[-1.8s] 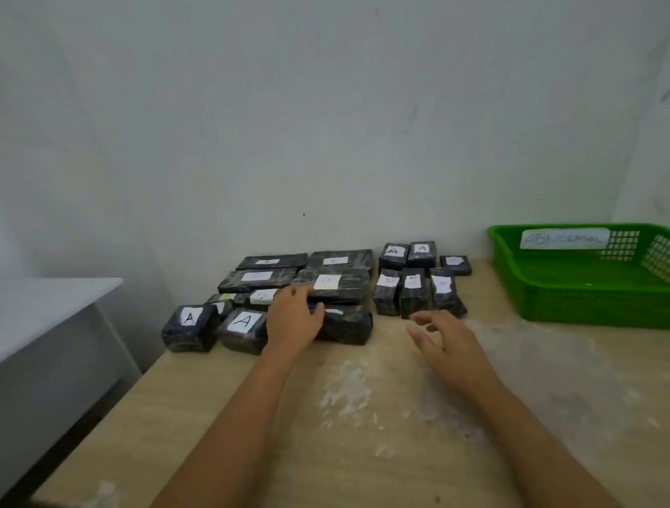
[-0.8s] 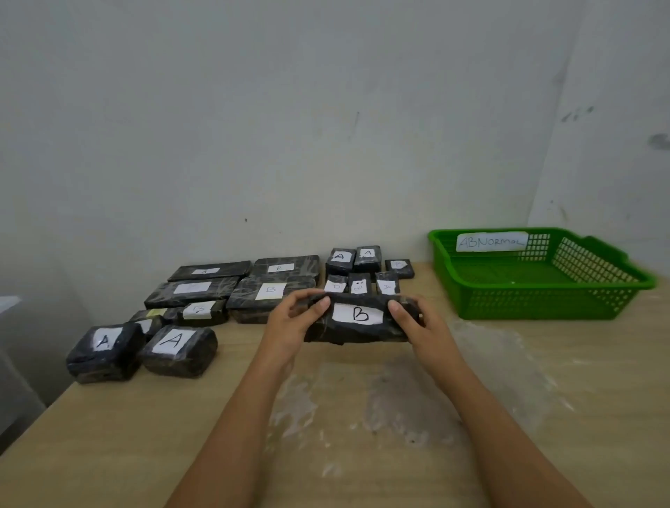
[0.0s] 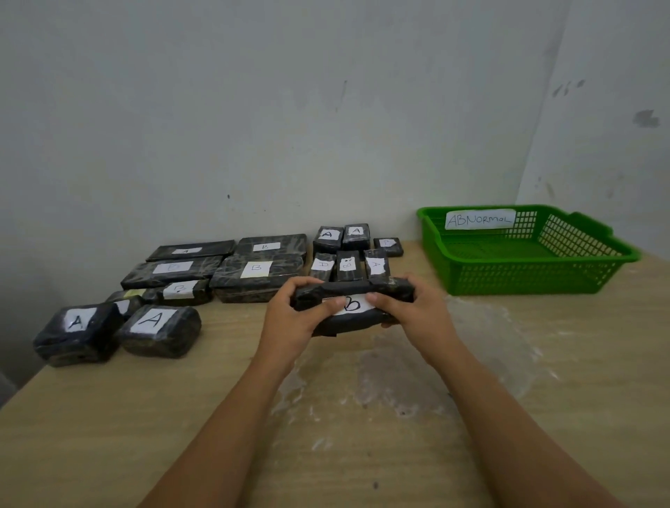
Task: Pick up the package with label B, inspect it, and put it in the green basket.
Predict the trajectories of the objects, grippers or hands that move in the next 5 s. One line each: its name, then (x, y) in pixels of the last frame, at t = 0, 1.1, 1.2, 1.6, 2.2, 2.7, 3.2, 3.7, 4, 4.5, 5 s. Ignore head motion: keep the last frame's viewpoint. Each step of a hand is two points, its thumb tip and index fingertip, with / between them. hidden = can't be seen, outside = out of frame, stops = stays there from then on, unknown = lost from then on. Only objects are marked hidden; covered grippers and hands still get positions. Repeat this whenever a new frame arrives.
long black package labeled B: (352, 305) (353, 301) (350, 299) (346, 308) (349, 312) (351, 303) (356, 304) (357, 303) (350, 302) (351, 304) (348, 288)
left hand: (344, 301)/(324, 284) (333, 299)/(323, 290) (328, 297)/(318, 288) (342, 299)/(316, 280) (345, 299)/(324, 294) (338, 301)/(320, 287) (335, 300)/(328, 289) (329, 297)/(328, 287) (324, 296)/(323, 288) (326, 296)/(323, 288) (326, 297)/(314, 273)
right hand: (367, 298)/(378, 287) (363, 289)/(378, 282) (368, 286)/(377, 284) (361, 299)/(364, 294) (358, 295)/(373, 297) (369, 295)/(374, 289) (357, 304)/(367, 292) (361, 293)/(373, 288) (362, 292)/(370, 289) (362, 300)/(371, 293) (365, 298)/(384, 260)

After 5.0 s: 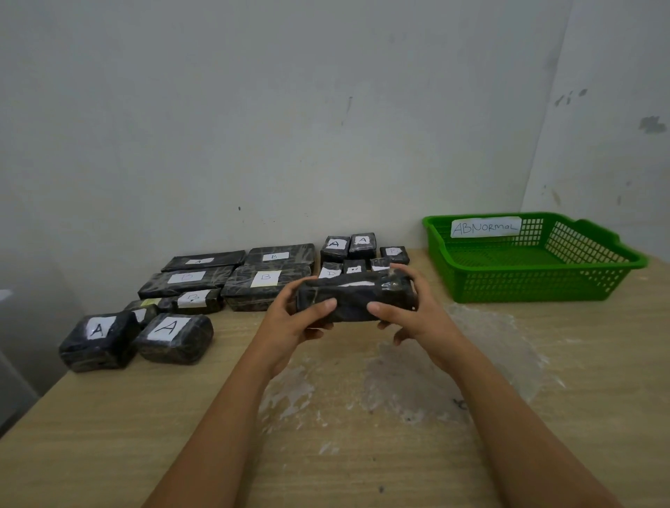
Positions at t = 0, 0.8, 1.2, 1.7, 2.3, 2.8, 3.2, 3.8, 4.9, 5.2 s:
long black package labeled B: (354, 296) (356, 310) (355, 313) (355, 309) (355, 308) (353, 310) (354, 314) (361, 302) (352, 308) (356, 309)
left hand: (332, 304)/(321, 281) (343, 311)/(328, 289) (342, 314)/(329, 293) (336, 318)/(328, 289) (332, 314)/(325, 289) (328, 311)/(328, 294) (346, 317)/(325, 299) (343, 323)/(325, 287) (328, 302)/(315, 286) (328, 302)/(321, 287)
right hand: (370, 306)/(389, 269) (364, 313)/(383, 286) (355, 312)/(387, 287) (370, 302)/(384, 284) (378, 300)/(383, 273) (364, 304)/(387, 272) (356, 312)/(383, 281) (384, 290)/(389, 280) (378, 294)/(379, 287) (380, 303)/(384, 290)

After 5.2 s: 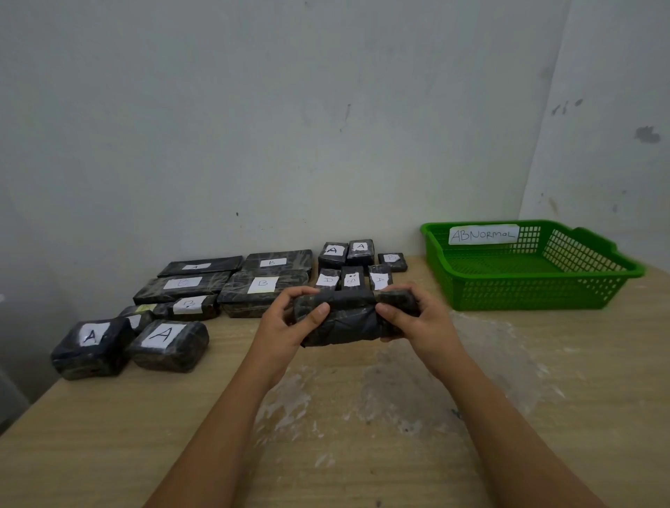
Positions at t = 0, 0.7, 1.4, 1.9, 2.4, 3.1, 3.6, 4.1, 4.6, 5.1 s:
left hand: (325, 310)/(318, 294) (328, 313)/(316, 296) (340, 320)/(324, 309) (327, 314)/(327, 300) (313, 298)/(320, 293) (328, 309)/(317, 292) (326, 310)/(319, 298) (334, 313)/(316, 298) (332, 313)/(325, 298) (343, 323)/(328, 304)
right hand: (378, 310)/(382, 298) (373, 302)/(378, 298) (355, 318)/(383, 306) (373, 304)/(386, 307) (373, 313)/(382, 288) (376, 306)/(384, 281) (383, 305)/(387, 285) (387, 305)/(379, 295) (362, 318)/(387, 298) (349, 324)/(391, 305)

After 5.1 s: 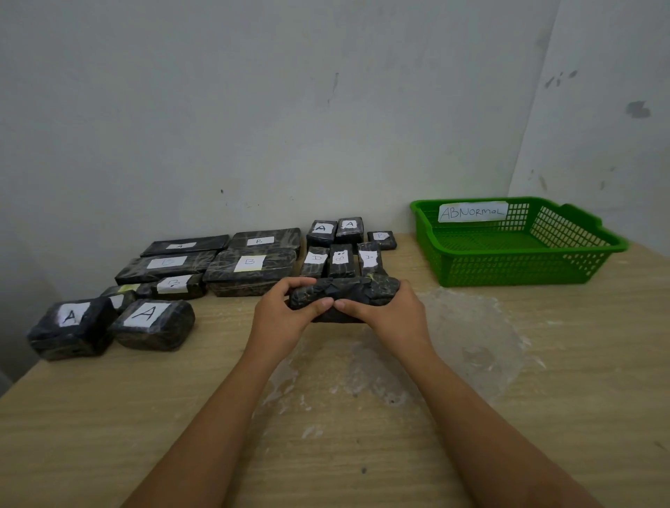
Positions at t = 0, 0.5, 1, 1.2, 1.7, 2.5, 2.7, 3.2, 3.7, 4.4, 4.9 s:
long black package labeled B: (343, 297) (338, 293) (337, 291) (337, 293) (338, 287) (342, 300) (340, 302) (343, 304) (342, 307) (326, 296) (353, 298)
left hand: (331, 300)/(316, 281) (314, 295)/(309, 279) (343, 291)/(330, 259) (344, 285)/(337, 269) (335, 274)/(332, 263) (334, 296)/(343, 278) (332, 286)/(343, 279) (335, 302)/(340, 283) (335, 307)/(339, 283) (321, 287)/(300, 273) (348, 300)/(340, 266)
right hand: (337, 301)/(380, 282) (348, 294)/(370, 275) (349, 298)/(353, 257) (346, 304)/(356, 262) (354, 290)/(359, 272) (350, 290)/(348, 291) (350, 292)/(348, 292) (352, 291)/(347, 294) (344, 310)/(348, 295) (328, 314)/(329, 303) (361, 281)/(360, 264)

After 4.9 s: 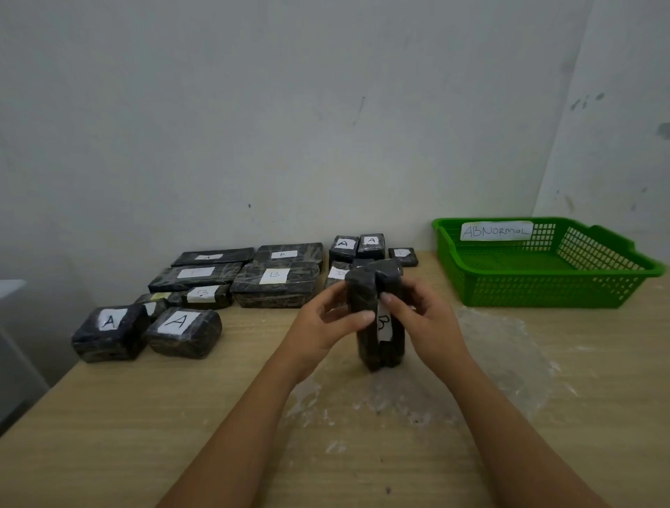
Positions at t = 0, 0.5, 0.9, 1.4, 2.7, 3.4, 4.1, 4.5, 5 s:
long black package labeled B: (377, 314) (369, 310) (378, 310) (378, 314) (357, 306) (369, 309) (368, 297) (384, 278) (462, 241)
left hand: (373, 316)/(364, 282) (351, 294)/(358, 278) (358, 294)/(368, 277) (362, 296)/(370, 287) (345, 291)/(351, 277) (348, 291)/(344, 271) (326, 279)/(320, 271) (345, 256)/(340, 257) (426, 221)/(418, 226)
right hand: (385, 297)/(384, 281) (374, 299)/(371, 281) (385, 291)/(374, 287) (382, 290)/(373, 296) (369, 298)/(360, 289) (372, 308)/(370, 287) (396, 286)/(400, 282) (433, 267)/(435, 259) (512, 233)/(516, 217)

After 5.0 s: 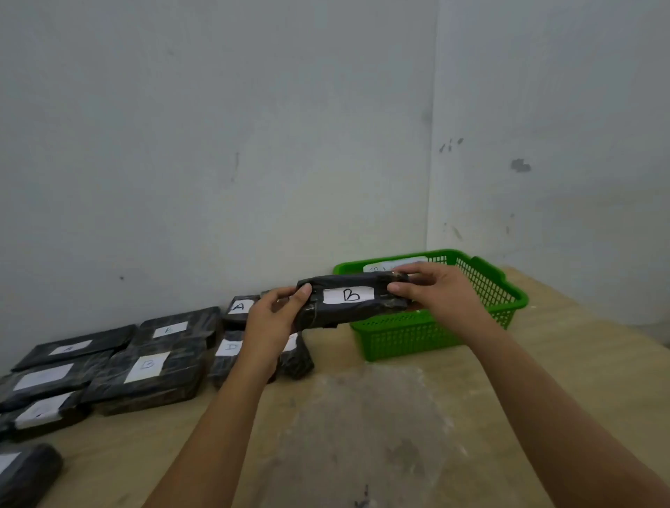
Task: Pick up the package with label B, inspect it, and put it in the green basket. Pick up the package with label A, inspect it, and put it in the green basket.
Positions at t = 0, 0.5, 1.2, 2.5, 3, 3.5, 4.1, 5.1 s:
long black package labeled B: (351, 299) (396, 273) (374, 292) stops
black package labeled A: (21, 477) (21, 477) (21, 477) (21, 477) (23, 471) (103, 468) (235, 370) (246, 378)
left hand: (306, 287)/(303, 289) (357, 296)/(343, 282) (357, 295)/(341, 279) (164, 415)/(164, 411) outside (83, 460)/(48, 448) (210, 389)/(201, 360) (218, 404)/(209, 368)
right hand: (390, 291)/(390, 275) (420, 263)/(424, 257) (398, 280)/(398, 272) (216, 420)/(218, 407) (154, 492)/(154, 464) (149, 497)/(154, 462) (227, 378)/(250, 342) (227, 399)/(255, 357)

